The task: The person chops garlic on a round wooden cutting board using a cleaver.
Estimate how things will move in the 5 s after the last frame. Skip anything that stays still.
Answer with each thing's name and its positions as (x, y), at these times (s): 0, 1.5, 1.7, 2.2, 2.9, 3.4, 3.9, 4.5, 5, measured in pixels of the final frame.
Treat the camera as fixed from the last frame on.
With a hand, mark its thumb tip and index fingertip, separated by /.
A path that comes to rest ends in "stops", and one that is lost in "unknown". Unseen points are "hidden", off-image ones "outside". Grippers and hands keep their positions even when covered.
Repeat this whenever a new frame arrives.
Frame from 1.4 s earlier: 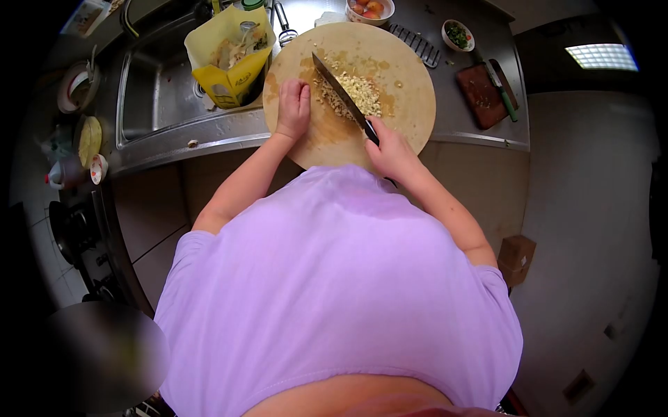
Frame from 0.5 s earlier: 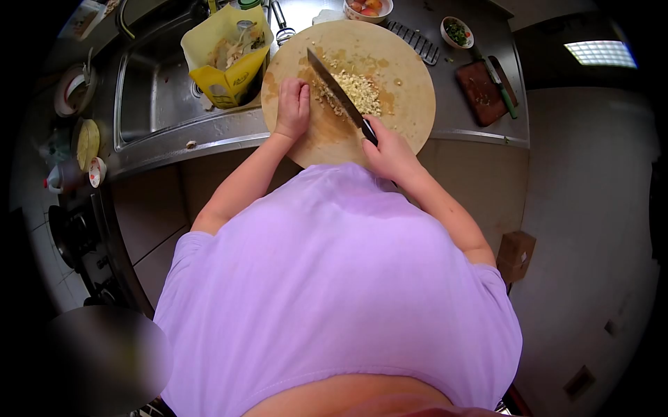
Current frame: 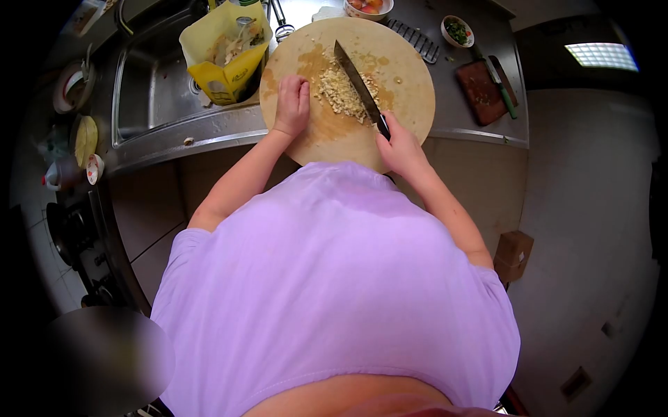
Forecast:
black-handled cleaver: (362, 91) (359, 89) (356, 91) (343, 96) (348, 93) (354, 89) (350, 90) (350, 90) (342, 94)
right hand: (380, 134)/(382, 113) (379, 136)/(380, 115) (378, 137)/(378, 116) (370, 142)/(368, 121) (374, 140)/(372, 119) (376, 135)/(377, 113) (374, 136)/(373, 114) (375, 135)/(373, 113) (369, 140)/(367, 118)

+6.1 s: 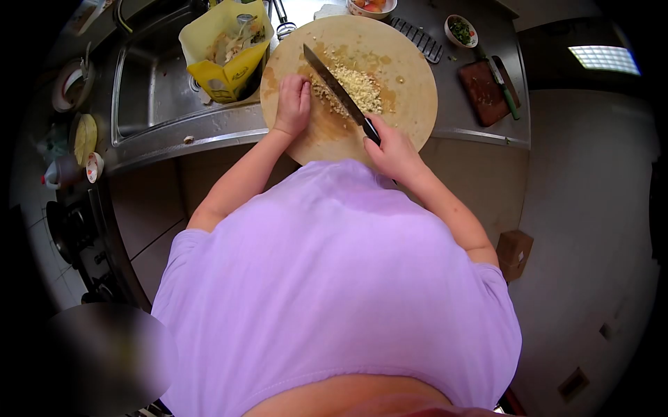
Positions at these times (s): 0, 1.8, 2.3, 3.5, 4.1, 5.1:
black-handled cleaver: (342, 95) (345, 91) (344, 88) (368, 84) (385, 91) (382, 86)
right hand: (370, 140)/(367, 119) (370, 134)/(368, 114) (370, 134)/(368, 113) (385, 125)/(386, 107) (397, 132)/(398, 116) (399, 133)/(399, 117)

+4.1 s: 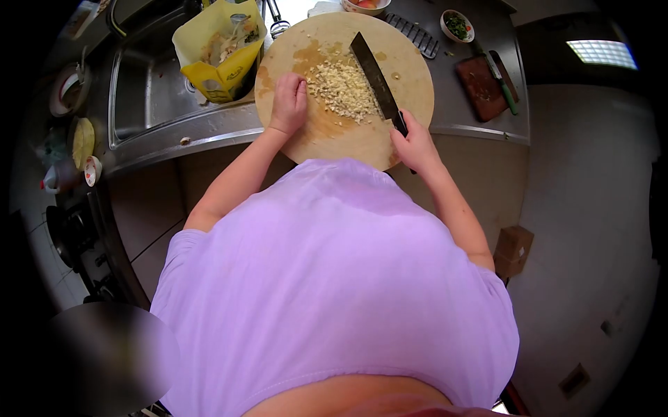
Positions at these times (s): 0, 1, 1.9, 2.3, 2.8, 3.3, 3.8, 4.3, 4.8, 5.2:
black-handled cleaver: (380, 88) (377, 83) (405, 90) (383, 85) (389, 91) (398, 99) (360, 120) (365, 139) (360, 88) (423, 90)
pile of chopped garlic: (342, 89) (342, 89) (342, 89) (344, 92) (335, 79) (351, 92) (346, 86) (345, 90) (344, 77) (351, 78)
left hand: (304, 83)/(304, 83) (305, 84)/(304, 83) (305, 84)/(304, 83) (322, 97)/(325, 82) (372, 145)/(384, 103) (341, 91)/(334, 53) unknown
right hand: (393, 129)/(394, 112) (395, 130)/(395, 114) (408, 133)/(415, 115) (383, 125)/(385, 109) (399, 125)/(399, 121) (426, 150)/(422, 126) (426, 149)/(407, 132) (421, 166)/(403, 145) (409, 113)/(394, 95) (427, 138)/(435, 119)

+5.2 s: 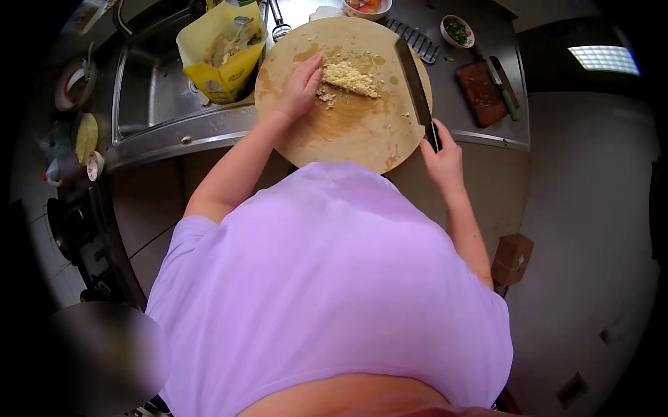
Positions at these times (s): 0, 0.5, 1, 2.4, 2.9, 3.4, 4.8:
black-handled cleaver: (419, 94) (395, 94) (369, 81) (370, 82) (339, 89) (350, 87) (337, 94)
left hand: (322, 73)/(323, 59) (336, 84)/(334, 80) (206, 39)/(204, 35) (336, 73)/(341, 62) (306, 76)/(311, 66) stops
right hand: (422, 141)/(431, 123) (397, 140)/(404, 122) (375, 128)/(382, 107) (380, 132)/(383, 111) (354, 134)/(356, 113) (364, 132)/(365, 112) (355, 140)/(355, 118)

